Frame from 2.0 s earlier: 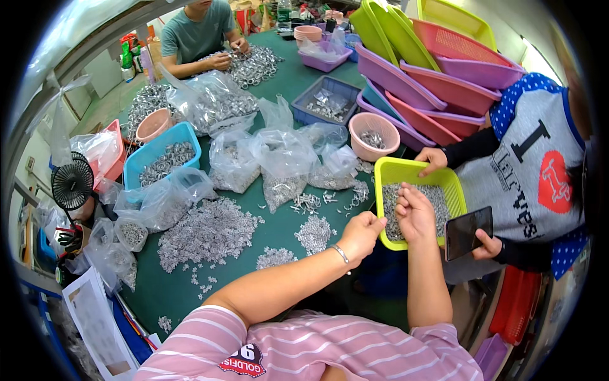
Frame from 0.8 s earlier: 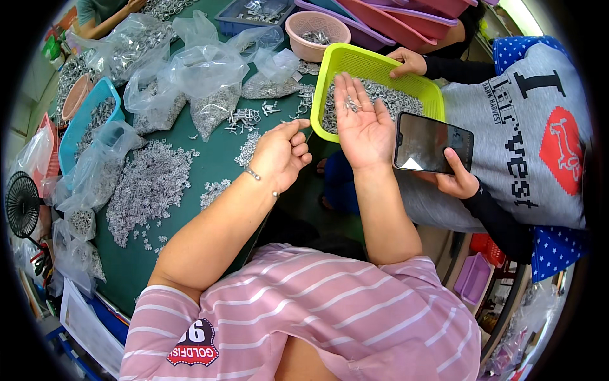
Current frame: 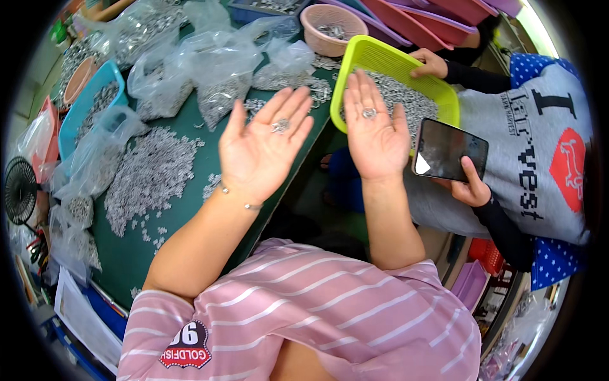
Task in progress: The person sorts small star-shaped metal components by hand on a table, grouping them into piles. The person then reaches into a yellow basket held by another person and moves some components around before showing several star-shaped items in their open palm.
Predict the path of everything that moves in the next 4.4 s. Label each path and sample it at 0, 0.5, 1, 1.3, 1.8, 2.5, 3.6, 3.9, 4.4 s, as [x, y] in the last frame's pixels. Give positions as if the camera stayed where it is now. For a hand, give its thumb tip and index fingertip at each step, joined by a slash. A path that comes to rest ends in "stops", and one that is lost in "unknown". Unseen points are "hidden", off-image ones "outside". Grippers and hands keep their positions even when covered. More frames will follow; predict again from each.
small bunch of openwork metal pieces: [280, 126] [278, 138] [278, 143] [275, 145] [275, 156] hidden [138, 249] [138, 249] hidden
small bunch of silver metal pieces: [368, 113] [374, 114] [372, 117] [364, 124] hidden hidden hidden [264, 197] [250, 194]
left hand: [240, 99]/[294, 87] [243, 108]/[292, 98] [243, 113]/[291, 102] [240, 115]/[288, 105] [238, 129]/[284, 122] [162, 206]/[163, 182] [130, 260]/[127, 249] [126, 256]/[123, 247] [134, 250]/[132, 244]
right hand: [398, 103]/[370, 76] [390, 103]/[375, 75] [402, 106]/[379, 77] [389, 108]/[366, 85] [359, 158]/[346, 154] [329, 158]/[317, 158] [275, 164]/[250, 176] [278, 157]/[239, 174] [249, 188]/[233, 180]

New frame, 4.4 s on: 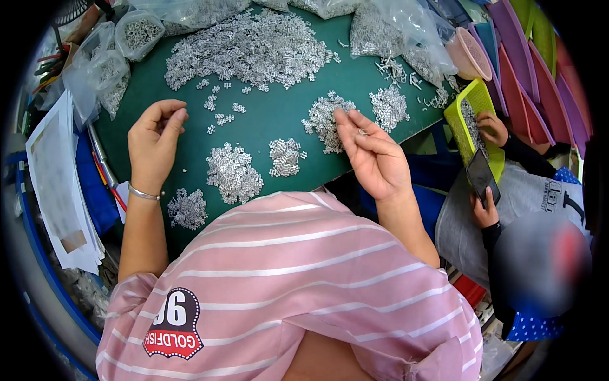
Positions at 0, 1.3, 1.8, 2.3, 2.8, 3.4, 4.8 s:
left hand: [181, 111]/[182, 105] [266, 114]/[265, 110] [276, 125]/[277, 122] [276, 130]/[276, 129] [272, 129]/[273, 127] [274, 129]/[275, 128] [276, 131]/[278, 129]
right hand: [366, 128]/[351, 111] [485, 125]/[486, 121] [467, 140]/[469, 139] [467, 145]/[469, 145] [485, 143]/[482, 143] [496, 147]/[488, 141] [475, 143]/[473, 142]

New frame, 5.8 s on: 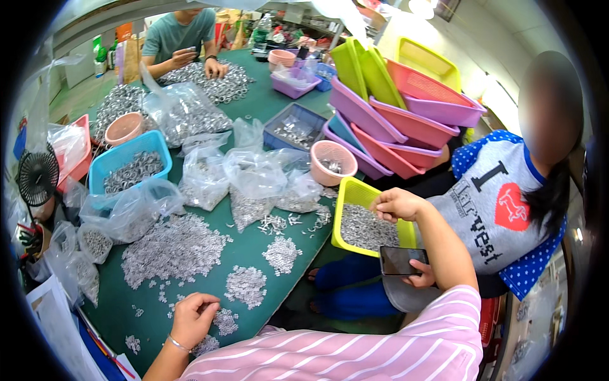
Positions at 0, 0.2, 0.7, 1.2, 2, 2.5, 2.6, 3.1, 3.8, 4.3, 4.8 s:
pinch of silver metal components: hidden hidden [378, 200] [375, 213] hidden hidden hidden hidden hidden hidden hidden
left hand: [215, 305]/[216, 302] [216, 306]/[216, 303] [212, 308]/[213, 306] [212, 307]/[212, 304] [210, 308]/[211, 305] [280, 336]/[275, 328] [331, 364]/[330, 357] outside [147, 327]/[143, 321] [138, 319]/[136, 314] [169, 328]/[159, 317]
right hand: [376, 208]/[370, 210] [380, 198]/[372, 200] [384, 179]/[369, 194] [372, 219]/[367, 215] [362, 228]/[352, 223] [317, 304]/[318, 301] [290, 329]/[290, 326] [256, 329]/[256, 323] [197, 298]/[192, 295] [192, 291]/[187, 287] [186, 307]/[181, 304]

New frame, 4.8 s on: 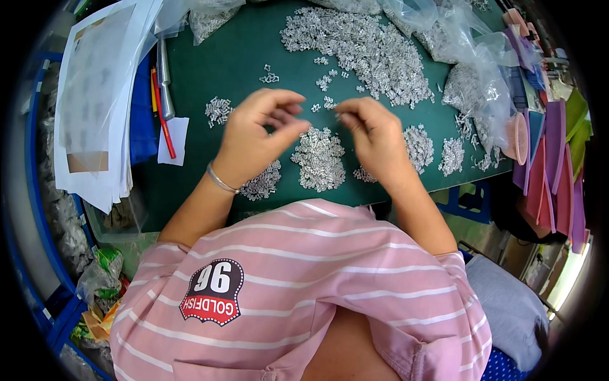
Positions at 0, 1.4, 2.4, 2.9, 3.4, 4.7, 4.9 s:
star-shaped metal component: hidden hidden [319, 131] [319, 136] [327, 139] [427, 148] [424, 150]
left hand: [299, 123]/[298, 101] [308, 143]/[308, 137] [307, 141]/[310, 131] [308, 142]/[308, 132] [318, 143]/[318, 133] [311, 135]/[309, 129] [302, 130]/[299, 123]
right hand: [346, 116]/[344, 109] [357, 126]/[359, 119] [326, 127]/[321, 117] [331, 138]/[326, 127] [335, 143]/[329, 133] [427, 149]/[429, 146] [425, 155]/[430, 150]

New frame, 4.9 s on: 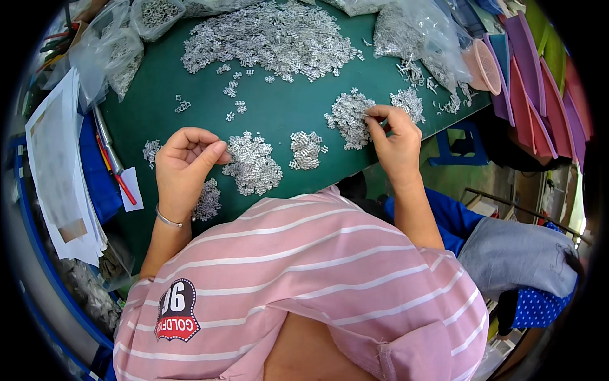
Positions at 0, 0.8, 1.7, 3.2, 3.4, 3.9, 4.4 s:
left hand: [220, 145]/[215, 139] [216, 140]/[211, 135] [247, 141]/[248, 136] [190, 137]/[188, 132] [197, 135]/[194, 129] [204, 138]/[202, 130] [204, 141]/[202, 133]
right hand: [370, 119]/[373, 113] [336, 77]/[334, 76] [345, 103]/[345, 100] [425, 87]/[425, 85] [426, 104]/[422, 99] [389, 111]/[398, 95] [375, 59]/[374, 52]

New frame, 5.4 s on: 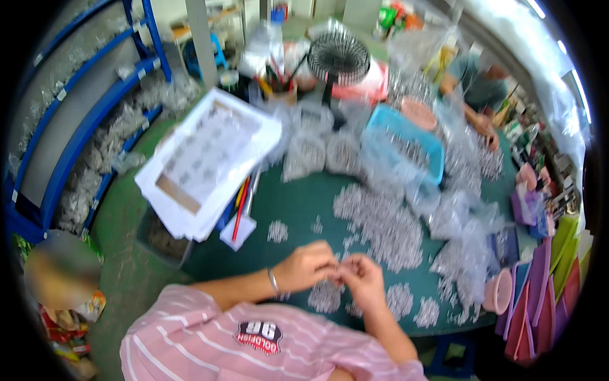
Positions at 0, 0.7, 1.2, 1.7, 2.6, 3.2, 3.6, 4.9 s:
left hand: [335, 272]/[333, 266] [272, 284]/[276, 281] [284, 260]/[288, 255] [314, 272]/[317, 266] [323, 278]/[325, 274] [325, 270]/[328, 264] [323, 286]/[326, 283] [328, 285]/[326, 280]
right hand: [341, 267]/[342, 262] [363, 279]/[364, 277] [364, 263]/[361, 257] [346, 271]/[344, 267] [352, 258]/[353, 255] [350, 270]/[350, 266] [348, 272]/[348, 269] [339, 276]/[339, 273]

